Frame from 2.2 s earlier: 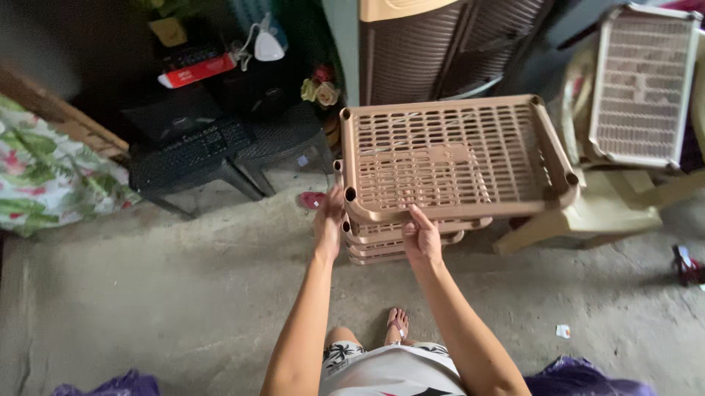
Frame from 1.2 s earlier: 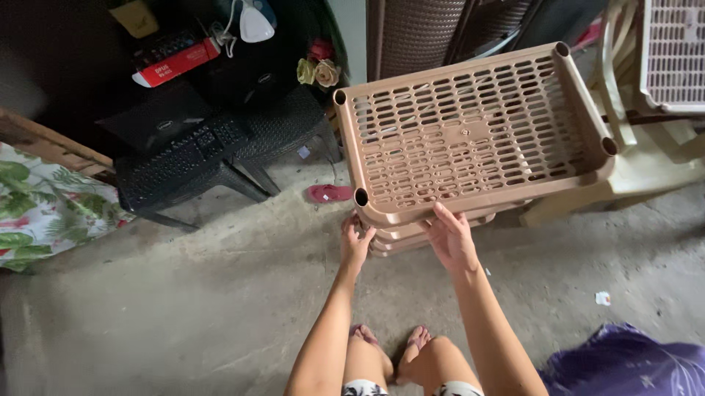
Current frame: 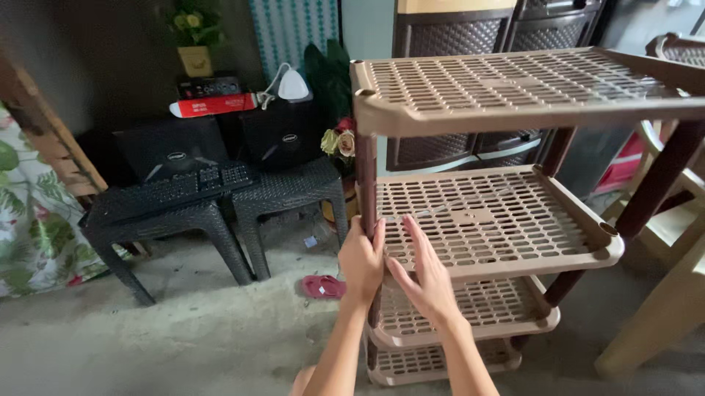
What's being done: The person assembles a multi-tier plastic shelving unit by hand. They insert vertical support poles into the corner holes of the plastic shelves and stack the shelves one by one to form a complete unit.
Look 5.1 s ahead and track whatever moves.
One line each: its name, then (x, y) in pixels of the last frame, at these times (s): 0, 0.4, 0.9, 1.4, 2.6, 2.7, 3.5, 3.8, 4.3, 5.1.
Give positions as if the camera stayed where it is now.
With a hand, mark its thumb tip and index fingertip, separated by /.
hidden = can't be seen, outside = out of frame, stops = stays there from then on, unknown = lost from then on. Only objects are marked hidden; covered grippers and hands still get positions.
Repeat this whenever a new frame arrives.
tan multi-tier plastic shelving unit: (485, 220) (490, 233) (488, 229) (482, 219) (438, 219) (447, 214) (469, 229) (469, 219) (469, 213) (487, 221)
left hand: (381, 219)/(372, 222) (388, 242)/(367, 218) (394, 242)/(374, 236) (402, 248)/(366, 231) (498, 313)/(447, 273) (474, 304)/(443, 269) (380, 230)/(365, 209) (377, 230)/(382, 226) (375, 233)/(378, 231) (412, 294)/(383, 276)
right hand: (390, 261)/(411, 215) (362, 226)/(362, 219) (360, 190)/(362, 198) (366, 183)/(370, 191) (505, 258)/(516, 236) (514, 255)/(519, 235) (369, 175)/(394, 149) (364, 148)/(370, 165) (363, 149)/(366, 168) (402, 255)/(409, 227)

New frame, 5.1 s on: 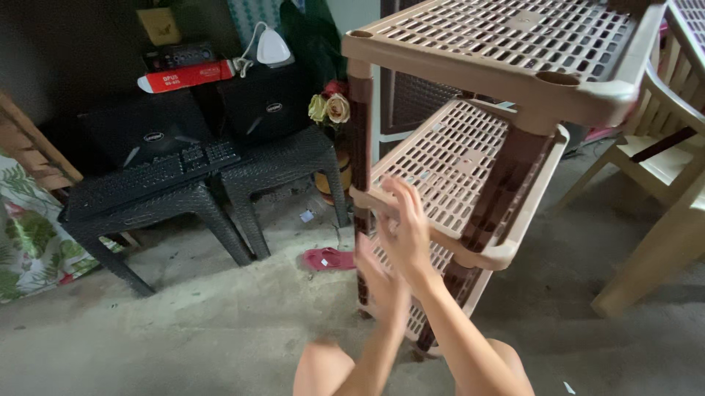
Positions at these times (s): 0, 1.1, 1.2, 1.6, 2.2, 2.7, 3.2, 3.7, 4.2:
tan multi-tier plastic shelving unit: (457, 171) (397, 164) (400, 159) (396, 155) (409, 159) (398, 155) (403, 167) stops
left hand: (398, 250)/(370, 238) (330, 228)/(310, 217) (330, 226)/(315, 217) (325, 233)/(316, 217) (316, 220)/(297, 208) (384, 207)/(354, 191) (499, 238)/(494, 233) (475, 237)/(467, 243) (494, 233)/(487, 227)
right hand: (382, 213)/(384, 185) (503, 192)/(525, 186) (486, 190)/(508, 181) (467, 184)/(505, 159) (511, 187)/(524, 176) (466, 228)/(472, 214) (526, 190)/(555, 148) (487, 149)/(486, 156) (501, 145)/(511, 161)

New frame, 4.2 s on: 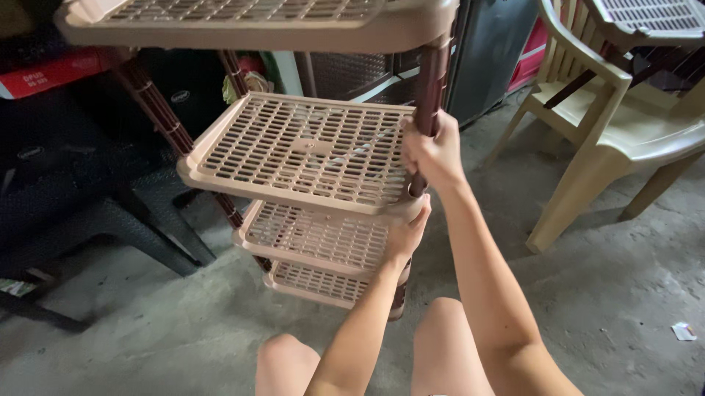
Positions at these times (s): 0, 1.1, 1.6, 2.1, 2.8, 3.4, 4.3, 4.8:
tan multi-tier plastic shelving unit: (315, 154) (333, 152) (346, 146) (354, 148) (346, 143) (329, 155) (339, 161) (328, 164)
left hand: (428, 202)/(425, 196) (422, 205)/(415, 189) (419, 199)/(417, 193) (409, 208)/(409, 213) (422, 193)/(416, 189) (309, 241)/(300, 245) (342, 272)/(334, 273) (295, 270)/(285, 284)
right hand: (403, 122)/(412, 135) (385, 148)/(393, 143) (428, 76)/(433, 62) (422, 75)/(421, 81) (437, 138)/(448, 122) (404, 223)/(407, 203) (363, 226)/(379, 215) (231, 218)/(242, 187)

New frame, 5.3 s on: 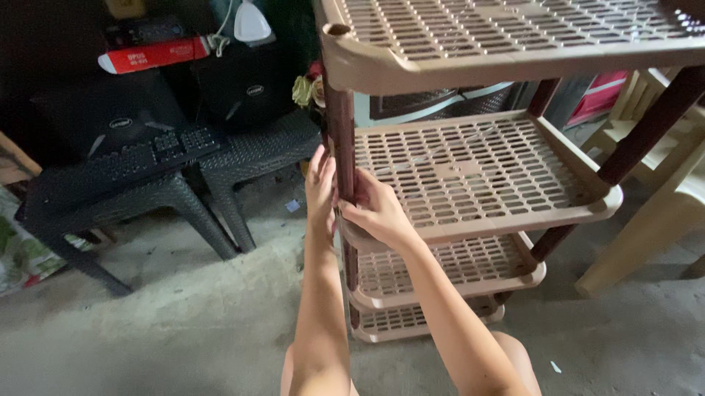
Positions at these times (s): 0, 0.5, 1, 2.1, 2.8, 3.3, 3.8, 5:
tan multi-tier plastic shelving unit: (463, 174) (468, 176) (457, 171) (459, 169) (455, 166) (433, 134) (448, 87) (393, 120)
left hand: (330, 161)/(326, 145) (344, 133)/(339, 133) (324, 156)/(325, 149) (361, 208)/(353, 206) (347, 208)/(345, 212) (348, 211)/(336, 204) (311, 227)/(304, 221) (230, 141)/(218, 138)
right hand: (341, 202)/(338, 171) (353, 205)/(346, 184) (336, 202)/(340, 164) (317, 139)/(322, 153) (286, 98)/(295, 103) (291, 102)/(297, 115) (308, 196)/(291, 175) (364, 170)/(355, 187)

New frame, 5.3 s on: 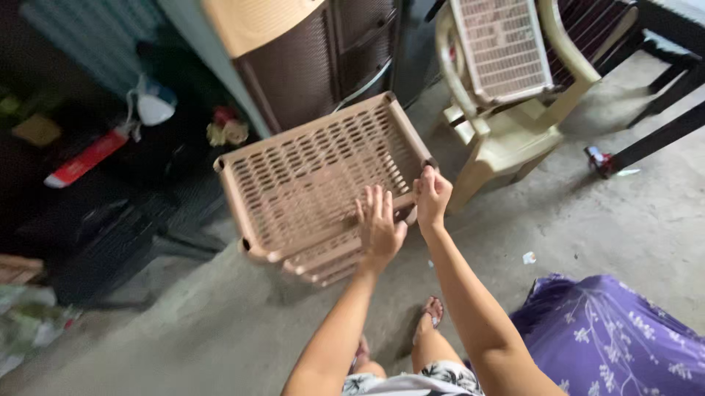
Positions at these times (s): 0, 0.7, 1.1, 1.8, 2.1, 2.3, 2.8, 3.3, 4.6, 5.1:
tan multi-tier plastic shelving unit: (325, 185) (369, 184) stops
tan plastic shelf with capped brown poles: (501, 44) (501, 44) (501, 44) (495, 70) (510, 34) (525, 8) outside (454, 53) (354, 102) (345, 101)
left hand: (403, 223)/(387, 191) (495, 172)/(496, 146) (470, 145)/(470, 133) (467, 118)/(464, 118) (480, 100)/(471, 98) (508, 85)/(501, 85) (557, 66)/(541, 54) (332, 187)/(274, 211) (271, 240)/(256, 242) (272, 249)/(254, 241)
right hand: (429, 169)/(423, 187) (493, 166)/(491, 182) (512, 191)/(507, 196) (486, 175)/(487, 179) (496, 150)/(511, 135) (512, 134)/(520, 118) (556, 93)/(557, 91) (525, 122)/(526, 113) (460, 136)/(460, 131) (377, 209)/(390, 187)

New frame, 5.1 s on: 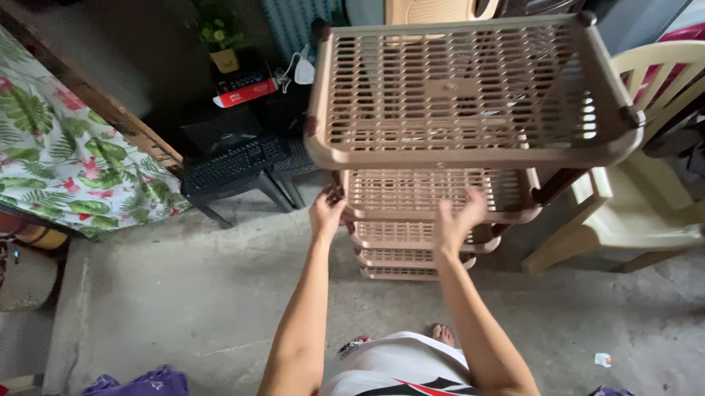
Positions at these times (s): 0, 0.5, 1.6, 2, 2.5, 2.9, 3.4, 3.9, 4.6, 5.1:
tan multi-tier plastic shelving unit: (430, 220) (410, 216) (398, 234) (385, 239) (368, 216) (364, 209) (389, 225) (336, 219) (355, 216) (349, 219)
tan plastic shelf with capped brown poles: (457, 90) (416, 100) (415, 117) (416, 119) (446, 123) (440, 119) (460, 125) (435, 134) (429, 127) (439, 136)
left hand: (343, 200)/(332, 187) (350, 220)/(332, 194) (369, 239)/(356, 222) (368, 242)/(360, 223) (370, 240)/(359, 225) (368, 238)/(355, 226) (353, 261)/(343, 212) (329, 194)/(318, 164) (348, 193)/(342, 179) (346, 193)/(341, 179)
right hand: (447, 203)/(469, 187) (306, 189)/(312, 166) (325, 200)/(328, 200) (328, 201)/(331, 201) (347, 208)/(348, 205) (341, 204)/(344, 204) (325, 250)/(350, 246) (303, 166)/(335, 153) (310, 132)/(312, 138) (320, 135)/(319, 143)

